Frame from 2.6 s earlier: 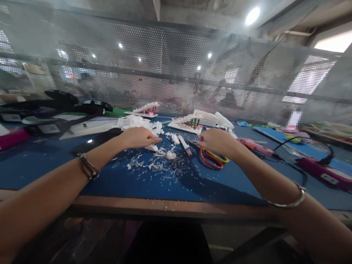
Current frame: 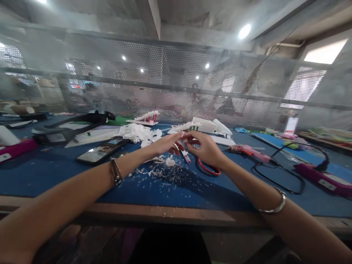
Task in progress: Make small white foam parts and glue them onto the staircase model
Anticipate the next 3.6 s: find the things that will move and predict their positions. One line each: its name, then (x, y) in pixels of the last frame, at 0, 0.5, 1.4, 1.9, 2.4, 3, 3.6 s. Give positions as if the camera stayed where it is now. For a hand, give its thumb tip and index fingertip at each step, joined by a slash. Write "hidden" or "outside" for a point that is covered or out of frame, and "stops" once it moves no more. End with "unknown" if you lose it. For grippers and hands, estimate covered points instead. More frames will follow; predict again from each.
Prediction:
white acrylic marker with pink cap: (185, 155) (185, 155) (200, 144) (209, 138) (209, 142) stops
small white foam part: (183, 135) (180, 143) (175, 136) stops
left hand: (181, 132)/(186, 141) (184, 144)/(185, 148) (175, 133)/(179, 135) (174, 133)/(176, 131) stops
right hand: (187, 144)/(181, 141) (182, 148)/(179, 144) (189, 152)/(185, 154) (201, 128)/(201, 134) (200, 132)/(190, 137) stops

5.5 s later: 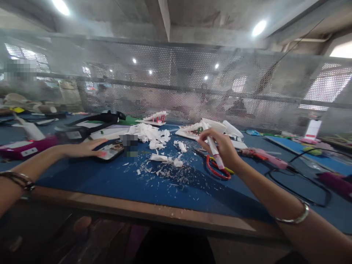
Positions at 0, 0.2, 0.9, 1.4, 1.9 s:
white acrylic marker with pink cap: (213, 150) (213, 149) (205, 151) (210, 151) (212, 154)
left hand: (108, 151)/(106, 138) (109, 150)/(106, 139) (155, 135)/(154, 135) (150, 144)/(152, 137) (117, 145)/(118, 133)
right hand: (199, 141)/(201, 142) (199, 141)/(201, 143) (195, 147)/(196, 148) (198, 145)/(200, 148) (200, 149)/(199, 150)

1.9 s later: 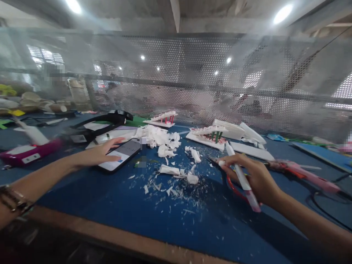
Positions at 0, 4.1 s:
white acrylic marker with pink cap: (241, 177) (219, 162)
left hand: (123, 154)/(124, 138) (200, 185)/(199, 176)
right hand: (224, 167)/(222, 168) (211, 172)/(209, 178)

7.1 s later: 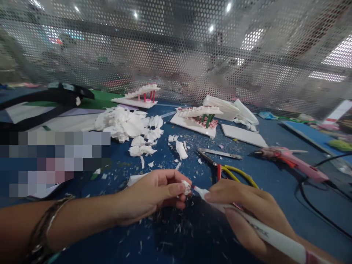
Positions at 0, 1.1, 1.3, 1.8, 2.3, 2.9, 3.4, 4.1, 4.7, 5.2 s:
white acrylic marker with pink cap: (264, 231) (255, 236) (256, 239) (252, 244) (261, 253) (254, 258) outside outside outside outside
small white foam part: (186, 188) (188, 194) (187, 199) (185, 203) (185, 201) (185, 203) (186, 207) (186, 203) (187, 203) (188, 207)
left hand: (194, 187)/(189, 187) (194, 202)/(199, 194) (191, 204)/(199, 201) (192, 206)/(188, 208) (192, 209)/(187, 209) (192, 211)/(190, 218) (189, 217)/(189, 221) (191, 212)/(194, 214) (191, 215)/(194, 217) (186, 210)/(183, 214)
right hand: (226, 207)/(205, 206) (205, 208)/(207, 202) (209, 215)/(209, 209) (207, 219)/(209, 222) (209, 217)/(210, 227) (210, 220)/(212, 226) (210, 226)/(216, 240) (213, 226)/(217, 241) (206, 228)/(206, 232) (208, 226)/(211, 234)

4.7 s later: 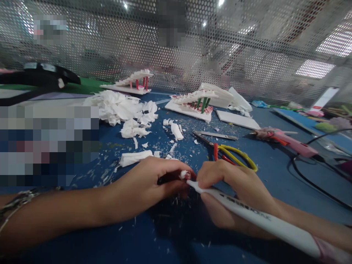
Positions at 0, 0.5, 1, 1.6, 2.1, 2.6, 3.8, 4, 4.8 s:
white acrylic marker with pink cap: (264, 220) (271, 216) (269, 217) (275, 225) (289, 220) (276, 227) (281, 222) (279, 226) (282, 234)
left hand: (190, 185)/(193, 188) (184, 181)/(180, 189) (185, 181)/(180, 189) (186, 182)/(182, 196) (191, 178)/(184, 202) (190, 188)/(189, 195) (186, 165)/(172, 190) (188, 163)/(174, 188) (187, 161)/(174, 184)
right hand: (205, 193)/(206, 194) (207, 192)/(211, 196) (206, 192)/(211, 199) (208, 190)/(212, 201) (211, 191)/(216, 193) (203, 195)/(211, 203) (206, 193)/(213, 191) (205, 195)/(213, 194) (204, 185)/(210, 188)

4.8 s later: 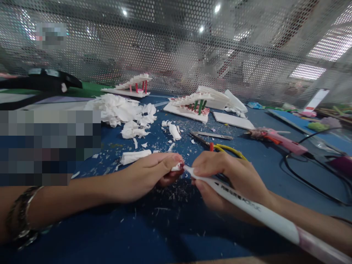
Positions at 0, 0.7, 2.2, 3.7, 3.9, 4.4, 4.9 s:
white acrylic marker with pink cap: (261, 213) (258, 216) (254, 208) (257, 205) (250, 207) (250, 211) (256, 212)
small white foam part: (177, 167) (176, 165) (176, 169) (177, 170) (177, 169) (177, 166) (183, 160)
left hand: (183, 158)/(171, 178) (183, 154)/(170, 175) (180, 175)/(173, 172) (182, 171)/(175, 175) (182, 172)/(174, 177) (183, 170)/(178, 173) (185, 162)/(190, 163)
right hand: (198, 178)/(202, 179) (197, 181)/(199, 183) (192, 185)/(192, 183) (195, 178)/(194, 180) (195, 177)/(192, 178) (194, 177)/(189, 179) (198, 177)/(197, 177)

